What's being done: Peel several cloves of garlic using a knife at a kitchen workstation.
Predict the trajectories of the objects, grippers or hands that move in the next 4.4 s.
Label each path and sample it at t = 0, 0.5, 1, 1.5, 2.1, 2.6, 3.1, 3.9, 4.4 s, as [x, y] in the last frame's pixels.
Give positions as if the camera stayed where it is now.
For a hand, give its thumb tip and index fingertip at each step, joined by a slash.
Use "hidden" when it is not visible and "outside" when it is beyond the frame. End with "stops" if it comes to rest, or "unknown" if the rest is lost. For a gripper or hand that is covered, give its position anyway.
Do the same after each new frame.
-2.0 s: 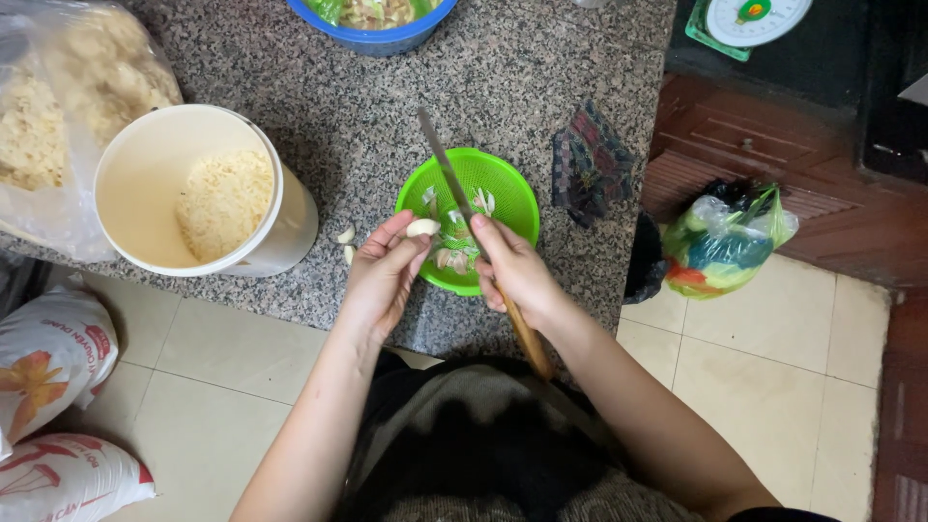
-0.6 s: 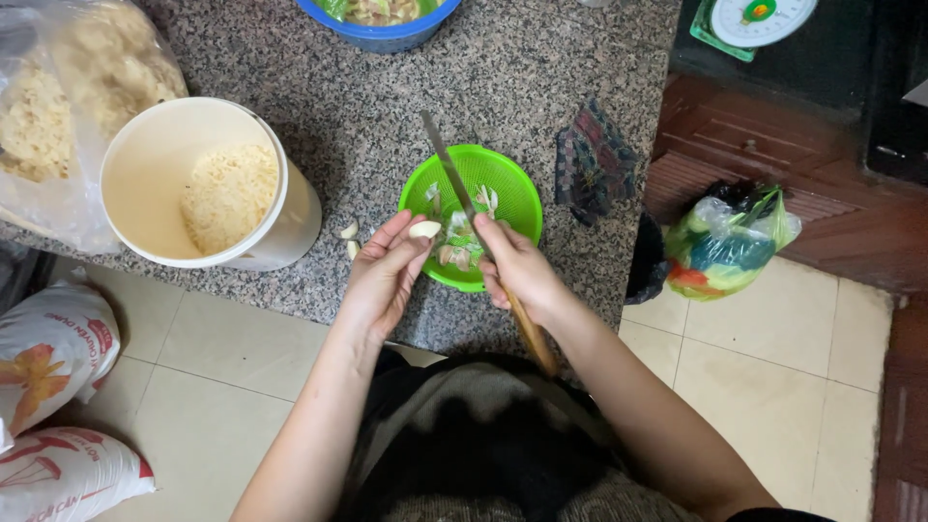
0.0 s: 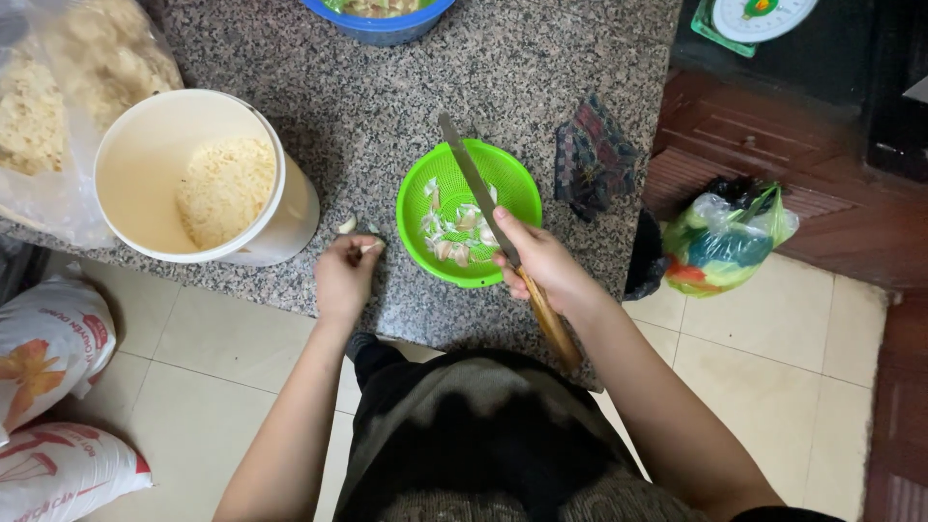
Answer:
large knife with wooden handle: [506, 244] [507, 247] [511, 242] [485, 250] [463, 243] [466, 236] [489, 250] [501, 223] [512, 225]
garlic clove: [458, 252] [458, 252] [453, 240] [460, 228] hidden hidden [463, 214] [442, 196] [420, 198]
left hand: [373, 245]/[369, 243] [422, 235]/[424, 230] [445, 239]/[447, 231] [433, 209]/[448, 208] [438, 217]/[448, 217] [446, 222]/[452, 214] [442, 210]/[454, 207] [441, 209]/[445, 194] [404, 203]/[420, 187]
right hand: [500, 213]/[486, 234] [501, 216]/[490, 243] [510, 223]/[481, 227] [483, 248]/[473, 217] [456, 264]/[459, 206] [452, 256]/[464, 203] [478, 223]/[469, 207] [517, 175]/[476, 219] [523, 177]/[495, 209]

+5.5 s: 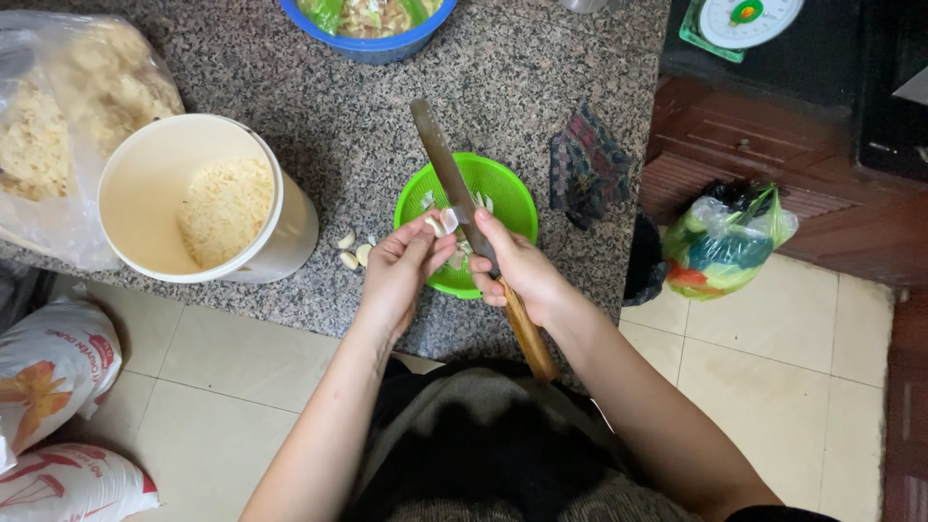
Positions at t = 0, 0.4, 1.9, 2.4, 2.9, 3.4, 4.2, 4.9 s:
large knife with wooden handle: [480, 241] [495, 235] [466, 252] [463, 253] [483, 247] [475, 250] [510, 244] [551, 242]
garlic clove: [436, 223] [427, 223] [430, 229] [434, 233] [428, 224] [420, 232] [351, 237] [357, 243]
left hand: [429, 228]/[440, 215] [422, 228]/[434, 215] [421, 232]/[425, 218] [424, 232]/[429, 221] [417, 229]/[425, 213] [411, 234]/[422, 218] [354, 237]/[349, 229] [471, 240]/[482, 235]
right hand: [479, 215]/[464, 243] [488, 205]/[477, 236] [465, 233]/[461, 261] [460, 238]/[456, 260] [480, 220]/[471, 246] [473, 230]/[465, 234] [505, 216]/[495, 239] [557, 204]/[525, 226]

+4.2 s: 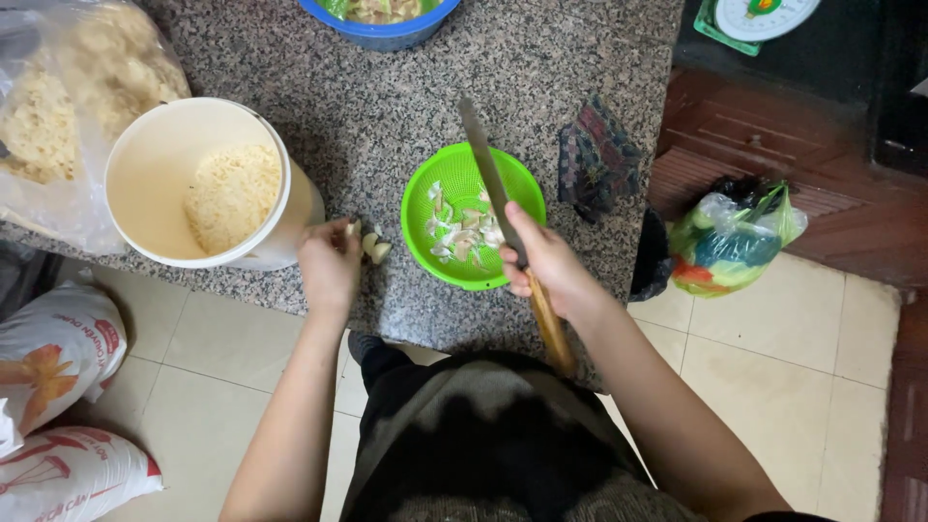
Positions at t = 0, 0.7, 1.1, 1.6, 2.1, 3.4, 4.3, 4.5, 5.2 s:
large knife with wooden handle: [512, 238] [554, 236] [560, 240] [555, 239] [558, 244] [516, 230] [483, 234] [499, 243] [525, 221]
small thin garlic clove: hidden hidden hidden hidden [490, 230] [474, 208] [462, 228] [471, 211] [443, 188]
left hand: [355, 229]/[350, 221] [473, 233]/[483, 228] [447, 234]/[460, 229] [490, 235]/[489, 222] [497, 245]/[493, 225] [478, 210]/[466, 194] [460, 230]/[465, 226] [465, 223]/[470, 213] [439, 195]/[453, 185]
right hand: [508, 209]/[497, 232] [560, 197]/[528, 219] [570, 200]/[529, 219] [564, 198]/[523, 217] [568, 203]/[526, 223] [522, 219]/[503, 214] [477, 251]/[474, 205] [497, 235]/[482, 207] [543, 186]/[502, 220]

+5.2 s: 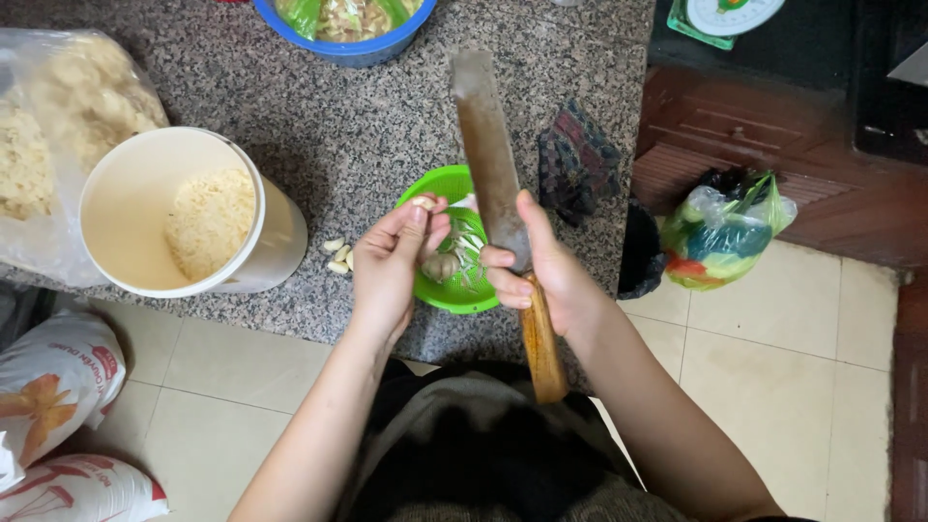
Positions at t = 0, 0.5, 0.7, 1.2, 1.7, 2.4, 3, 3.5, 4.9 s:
large knife with wooden handle: [506, 232] [471, 241] [472, 242] [498, 240] [514, 252] [469, 264] [495, 240] [494, 253] [444, 275]
small thin garlic clove: [423, 203] [439, 214] [444, 220] [462, 234] hidden hidden hidden hidden hidden
cluster of unpeeled garlic cloves: [439, 267] [439, 267] [439, 267] [442, 249] [443, 236] [439, 223] [449, 230] [431, 229] [425, 229]
left hand: [419, 211]/[434, 200] [439, 223]/[449, 212] [441, 226]/[453, 219] [450, 236]/[444, 222] [452, 242]/[442, 239] [421, 201]/[437, 210] [435, 223]/[447, 213] [422, 221]/[431, 215] [411, 220]/[428, 228]
right hand: [521, 197]/[483, 233] [479, 239]/[456, 212] [476, 241]/[453, 212] [499, 216]/[499, 256] [510, 227]/[506, 254] [466, 272]/[456, 223] [500, 236]/[481, 208] [496, 232]/[474, 238] [441, 300]/[445, 220]

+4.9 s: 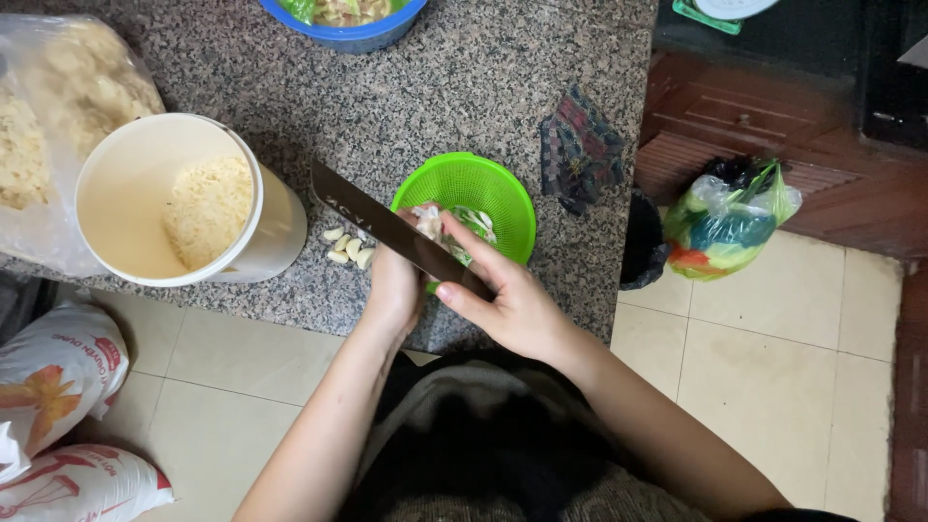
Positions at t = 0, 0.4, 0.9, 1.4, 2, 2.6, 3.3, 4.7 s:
large knife with wooden handle: [447, 270] [442, 273] [437, 278] [436, 269] [464, 244] [496, 229] [487, 242] [446, 246]
cluster of unpeeled garlic cloves: [428, 222] [424, 225] [424, 224] [426, 226] [438, 229] [453, 216] [449, 215] hidden
left hand: [413, 213]/[431, 221] [394, 202]/[426, 209] [407, 211]/[422, 215] [419, 219]/[417, 228] [415, 200]/[436, 210] [417, 246]/[455, 209] [439, 214]/[454, 192] [438, 226]/[417, 216]
right hand: [443, 295]/[447, 214] [441, 299]/[443, 216] [434, 306]/[437, 219] [431, 291]/[443, 219] [454, 249]/[449, 207] [499, 208]/[495, 250] [491, 242]/[473, 208] [447, 263]/[446, 219]

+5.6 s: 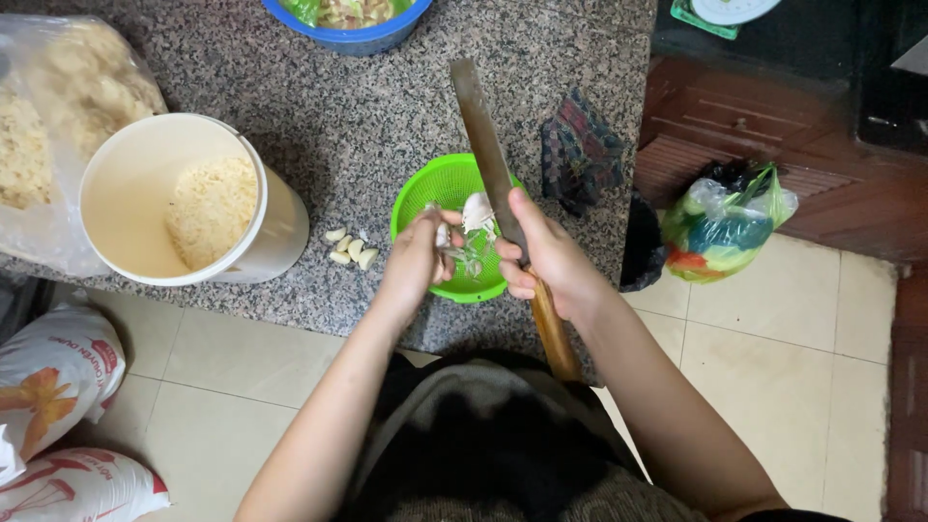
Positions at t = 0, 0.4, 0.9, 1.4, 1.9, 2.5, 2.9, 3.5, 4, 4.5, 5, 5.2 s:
large knife with wooden handle: [512, 225] [490, 235] [482, 232] [482, 230] [505, 240] [510, 236] [521, 246] [499, 245] [494, 244] [480, 240] [496, 240] [498, 243]
cluster of unpeeled garlic cloves: [441, 232] [460, 215] [456, 217] [467, 230] [453, 228] [452, 221] [440, 219] [455, 232] [458, 227] [451, 225] [441, 216] [432, 214]
left hand: [431, 209]/[458, 217] [452, 208]/[458, 215] [462, 218]/[444, 216] [462, 219]/[451, 225] [442, 216]/[462, 230] [454, 217]/[467, 212] [433, 214]/[441, 210] [448, 234]/[454, 215] [455, 228]/[460, 216] [450, 228]/[454, 212] [439, 219]/[442, 204] [428, 217]/[432, 200]
right hand: [515, 194]/[492, 230] [497, 223]/[474, 220] [485, 229]/[466, 215] [488, 217]/[476, 231] [513, 193]/[488, 238] [512, 196]/[487, 231] [524, 198]/[503, 235] [503, 214]/[500, 261] [496, 220]/[490, 255] [483, 232]/[462, 232] [493, 212]/[483, 240] [500, 216]/[493, 248]

